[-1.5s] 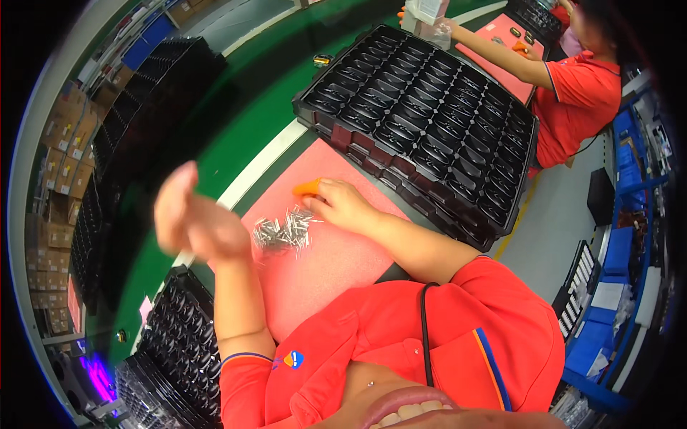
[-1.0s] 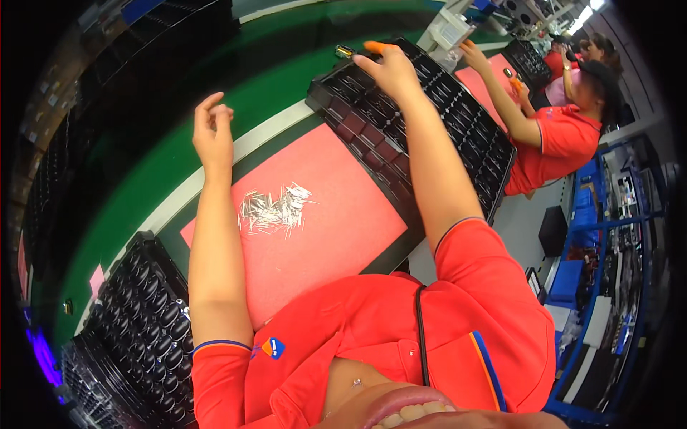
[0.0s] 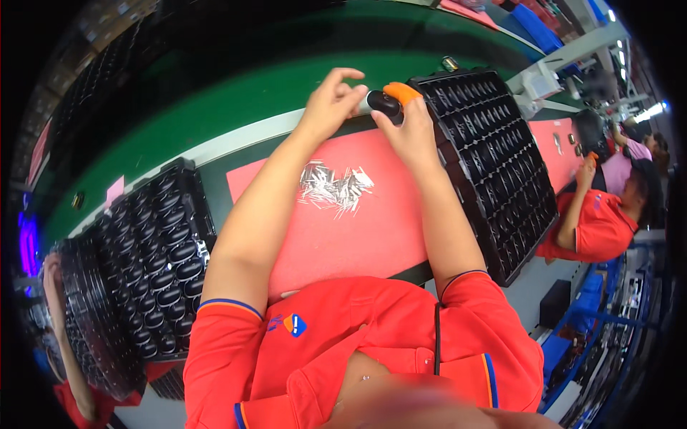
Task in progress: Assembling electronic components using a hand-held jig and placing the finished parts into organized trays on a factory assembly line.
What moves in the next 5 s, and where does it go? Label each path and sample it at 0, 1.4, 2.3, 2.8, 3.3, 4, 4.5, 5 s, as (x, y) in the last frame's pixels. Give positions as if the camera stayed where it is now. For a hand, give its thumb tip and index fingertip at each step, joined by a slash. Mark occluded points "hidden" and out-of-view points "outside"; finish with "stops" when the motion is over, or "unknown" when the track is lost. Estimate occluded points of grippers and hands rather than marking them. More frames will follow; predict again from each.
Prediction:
glossy dark oval case shell: (383, 104) (378, 112) (376, 115) (374, 104) (389, 96) (384, 97) (383, 102) (338, 74)
black electronic module with yellow battery: (77, 199) (77, 199) hidden hidden (386, 100) (390, 106) (386, 105) (340, 91)
left hand: (360, 88)/(357, 78) (338, 70)/(338, 50) (98, 175)/(95, 174) (282, 21)/(295, 28) (357, 95)/(353, 85) (369, 102)/(367, 95) (371, 100)/(370, 90) (317, 71)/(315, 63)
right hand: (378, 113)/(393, 89) (392, 106)/(382, 103) (395, 107)/(380, 107) (395, 99)/(378, 98) (402, 104)/(398, 94) (388, 107)/(394, 95) (380, 111)/(388, 101) (346, 143)/(351, 129)

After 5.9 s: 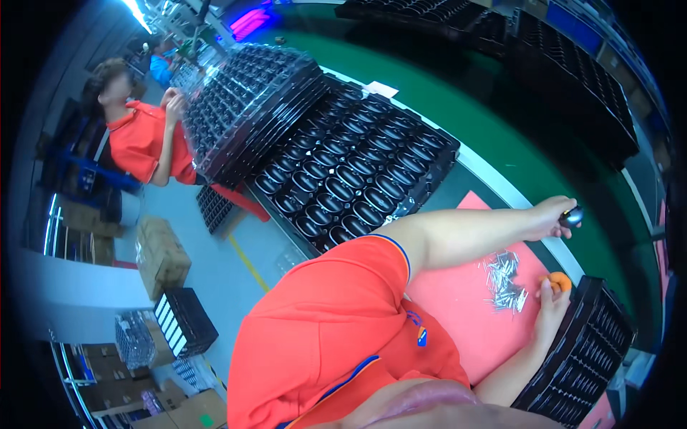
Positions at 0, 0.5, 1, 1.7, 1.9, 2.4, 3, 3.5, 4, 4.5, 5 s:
glossy dark oval case shell: (573, 217) (575, 217) (578, 215) (573, 268) (571, 278) (572, 273) stops
black electronic module with yellow battery: (565, 217) (571, 210) (573, 211) (574, 260) (574, 270) (576, 265) stops
left hand: (570, 196)/(573, 209) (572, 193)/(574, 210) (580, 224)/(577, 216) (565, 276)/(577, 261) (563, 284)/(578, 270) (568, 282)/(580, 269) (569, 284)/(580, 270) (568, 285)/(579, 270) (570, 283)/(580, 269) (569, 283)/(581, 267) (566, 280)/(582, 262)
right hand: (545, 280)/(549, 274) (555, 281)/(559, 272) (554, 282)/(559, 271) (584, 291)/(590, 285) (575, 288)/(581, 283) (573, 282)/(577, 277) (573, 284)/(577, 277) (572, 284)/(577, 279) (576, 287)/(586, 279) stops

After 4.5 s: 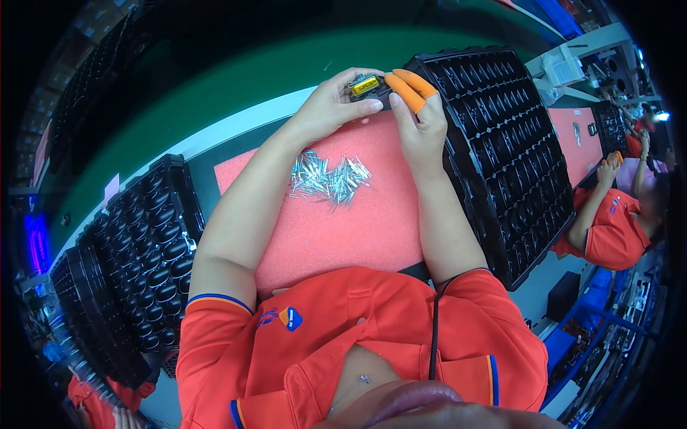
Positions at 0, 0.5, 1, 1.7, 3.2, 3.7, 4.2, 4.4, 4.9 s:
glossy dark oval case shell: (371, 93) (368, 92) (365, 91) (285, 60) (332, 58) stops
black electronic module with yellow battery: (365, 86) (361, 85) (359, 83) (279, 55) (326, 52) stops
glossy dark oval case shell: hidden hidden hidden hidden (385, 87) (380, 93) (392, 96) (388, 97) (393, 102)
left hand: (382, 105)/(380, 78) (379, 104)/(376, 73) (374, 99)/(363, 66) (292, 58)/(266, 43) (370, 81)/(374, 61) (367, 88)/(375, 71) (350, 55)/(354, 42) (281, 22)/(279, 8) (88, 182)/(82, 172)
right hand: (393, 99)/(392, 82) (390, 100)/(388, 80) (384, 100)/(389, 77) (361, 113)/(362, 100) (381, 102)/(399, 70) (410, 88)/(389, 81) (408, 87)/(394, 84) (405, 87)/(392, 83) (404, 92)/(394, 89)

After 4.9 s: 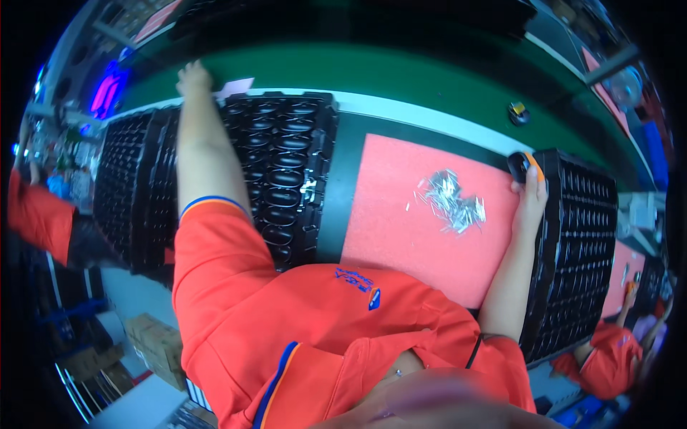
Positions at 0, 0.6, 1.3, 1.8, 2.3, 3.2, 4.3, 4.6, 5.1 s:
glossy dark oval case shell: (518, 167) (514, 155) (533, 150) (524, 149) (524, 149) (491, 99) (482, 90) (487, 101) (508, 140)
black electronic module with yellow battery: hidden hidden (529, 154) (529, 158) (526, 152) (498, 107) (491, 98) (500, 105) (517, 137)
left hand: (194, 74)/(191, 62) outside (514, 137)/(514, 131) (517, 143)/(516, 136) (517, 141)/(518, 133) (476, 84)/(482, 87) (464, 66)/(484, 82) (484, 84)/(489, 87) (513, 153)/(516, 127)
right hand: (532, 164)/(522, 156) (526, 157)/(516, 144) (535, 164)/(540, 151) (526, 160)/(535, 150) (518, 159)/(531, 153) (470, 181)/(473, 170) (447, 166)/(454, 160) (471, 162)/(474, 154) (531, 153)/(534, 144)

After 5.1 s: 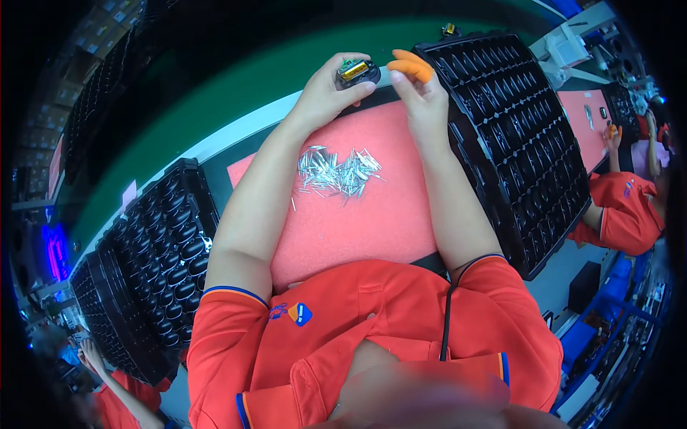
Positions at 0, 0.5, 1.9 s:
glossy dark oval case shell: (364, 77) (363, 80) (316, 59)
black electronic module with yellow battery: (354, 72) (357, 73) (308, 54)
left hand: (375, 86)/(367, 60) (377, 90)/(373, 64) (332, 63)/(302, 43)
right hand: (396, 74)/(395, 62) (382, 83)/(381, 71) (381, 82)/(390, 60)

